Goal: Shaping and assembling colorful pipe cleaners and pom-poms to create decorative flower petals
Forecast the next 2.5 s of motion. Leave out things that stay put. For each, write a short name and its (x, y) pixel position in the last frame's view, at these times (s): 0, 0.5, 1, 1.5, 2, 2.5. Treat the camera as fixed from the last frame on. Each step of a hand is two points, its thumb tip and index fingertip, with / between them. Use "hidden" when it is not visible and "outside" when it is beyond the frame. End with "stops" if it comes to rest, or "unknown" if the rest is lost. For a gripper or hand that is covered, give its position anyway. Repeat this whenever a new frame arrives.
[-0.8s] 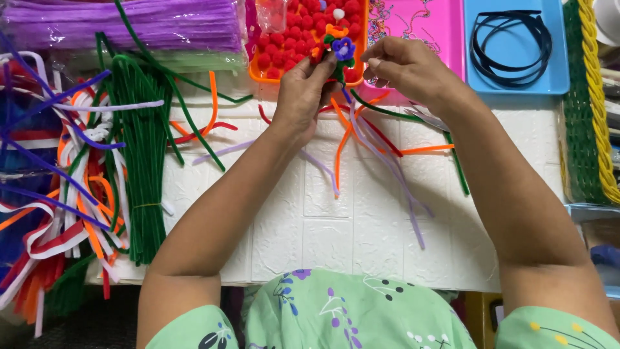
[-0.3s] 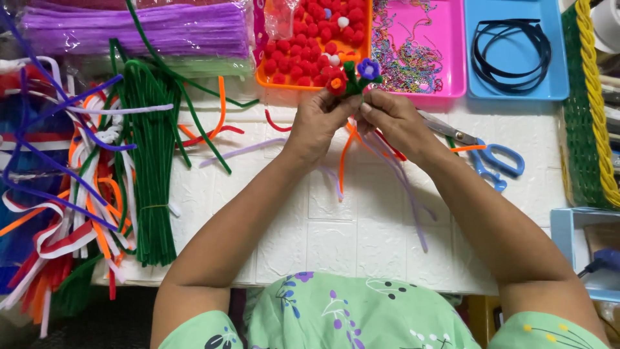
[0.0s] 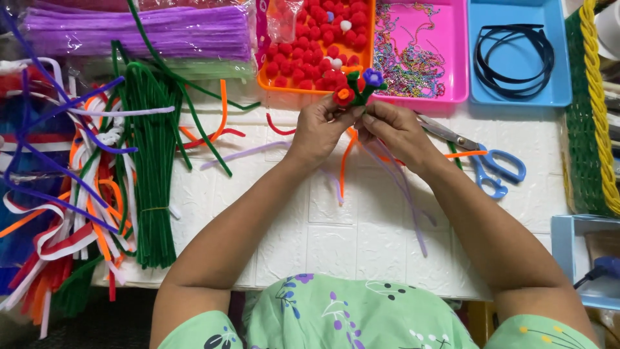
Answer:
pipe cleaner flower bouquet: (357, 92) (355, 97) (372, 106) (380, 116) (353, 90) (342, 85)
left hand: (365, 109)/(364, 102) (362, 107)/(360, 96) (366, 114)/(365, 115) (367, 124)/(369, 122) (359, 105)/(359, 94) (352, 101)/(353, 96)
right hand: (364, 118)/(356, 127) (365, 118)/(359, 113) (383, 112)/(388, 70) (388, 101)/(381, 89) (453, 68)/(447, 50) (485, 175)/(498, 161)

